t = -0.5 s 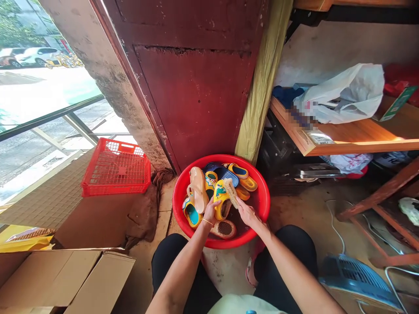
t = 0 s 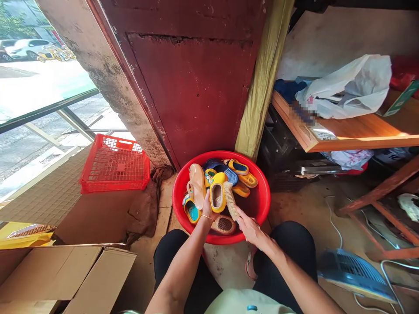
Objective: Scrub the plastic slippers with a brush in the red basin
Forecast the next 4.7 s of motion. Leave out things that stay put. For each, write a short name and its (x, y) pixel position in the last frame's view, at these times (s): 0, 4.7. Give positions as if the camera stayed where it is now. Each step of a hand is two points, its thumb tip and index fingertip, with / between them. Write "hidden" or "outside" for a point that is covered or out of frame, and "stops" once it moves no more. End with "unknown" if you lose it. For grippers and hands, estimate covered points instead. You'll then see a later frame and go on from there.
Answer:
scrub brush with blue handle: (231, 202) (247, 182)
right hand: (237, 218)/(235, 206) (242, 193)/(246, 189)

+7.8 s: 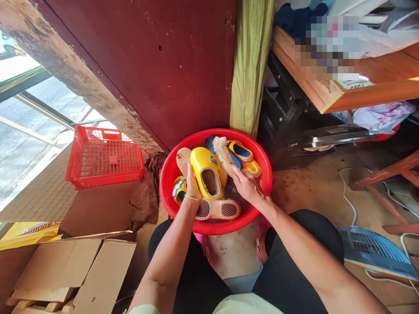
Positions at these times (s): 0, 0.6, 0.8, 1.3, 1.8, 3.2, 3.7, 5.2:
scrub brush with blue handle: (224, 156) (220, 180) (216, 187) (219, 184) (215, 190) (232, 167) (268, 133) (227, 164)
yellow plastic clog: (207, 173) (204, 168) (203, 168) (201, 167) hidden (213, 171) stops
beige plastic sandal: (217, 209) (217, 209) (217, 209) (217, 209) (217, 209) (234, 203) (232, 169) (201, 171)
right hand: (235, 177)/(229, 164) (229, 189)/(220, 179) (231, 198)/(221, 191) (226, 192)/(218, 184) (228, 218)/(220, 190) (246, 202)/(241, 188) (250, 180)/(252, 161) (237, 187)/(231, 173)

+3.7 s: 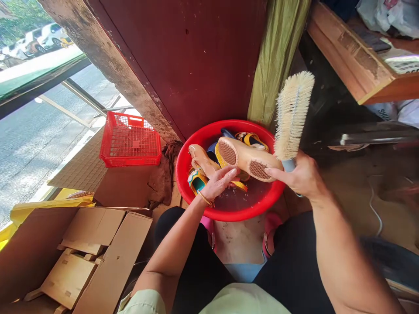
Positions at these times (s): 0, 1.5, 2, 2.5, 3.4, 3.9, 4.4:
scrub brush with blue handle: (291, 124) (242, 155) (234, 184) (231, 185) (238, 149) (257, 141) (252, 143)
beige plastic sandal: (247, 160) (216, 160) (215, 160) (215, 161) (216, 162) (205, 153) (209, 158)
left hand: (236, 171)/(242, 173) (208, 161)/(219, 162) (207, 160)/(220, 161) unknown
right hand: (265, 172)/(269, 153) (250, 179)/(245, 165) (248, 198)/(235, 188) (225, 183)/(216, 173) (245, 175)/(238, 161) (256, 159)/(261, 152) (259, 155)/(260, 149)

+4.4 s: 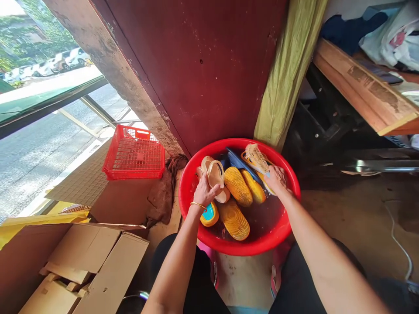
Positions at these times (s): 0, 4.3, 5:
scrub brush with blue handle: (259, 163) (247, 205) (241, 208)
beige plastic sandal: (215, 179) (226, 173) (226, 173)
yellow slipper with blue insole: (254, 163) (236, 180) (224, 175)
left hand: (218, 186)/(209, 171) (228, 190)/(224, 178) (213, 185)/(212, 174)
right hand: (266, 176)/(267, 170) (246, 209)/(238, 195) (252, 223)/(241, 199)

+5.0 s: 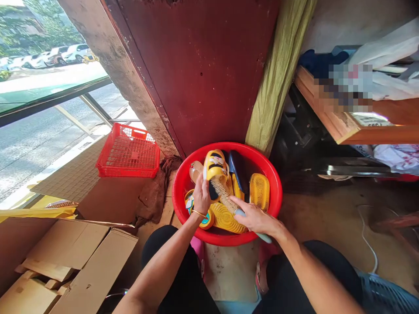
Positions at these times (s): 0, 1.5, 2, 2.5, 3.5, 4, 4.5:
scrub brush with blue handle: (229, 201) (261, 176) (253, 183) (269, 169) (236, 175) (258, 179) hidden
yellow slipper with blue insole: (215, 172) (203, 183) stops
yellow slipper with blue insole: (259, 192) (258, 191) (248, 202) (238, 186) (236, 189) (235, 191) (233, 198)
left hand: (206, 180)/(205, 171) (230, 197)/(231, 188) (251, 207)/(249, 203) (231, 205)/(232, 190) unknown
right hand: (238, 214)/(230, 194) (260, 193)/(266, 178) (248, 198)/(252, 191) (257, 182)/(261, 178) (241, 195)/(240, 181) (256, 189)/(258, 179) unknown

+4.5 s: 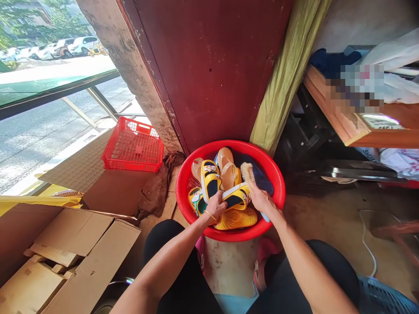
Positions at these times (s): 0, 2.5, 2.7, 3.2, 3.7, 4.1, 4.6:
scrub brush with blue handle: hidden hidden (243, 216) (233, 212) (242, 211) (256, 195) (251, 186)
yellow slipper with blue insole: (236, 195) (232, 183) (238, 187) (230, 180) (236, 186) (238, 193) (237, 191)
left hand: (224, 204)/(227, 197) (228, 192)/(226, 190) (237, 199)/(233, 192) (223, 188)/(221, 187) (229, 196)/(228, 187) (230, 204)/(230, 193) (230, 200)/(229, 192)

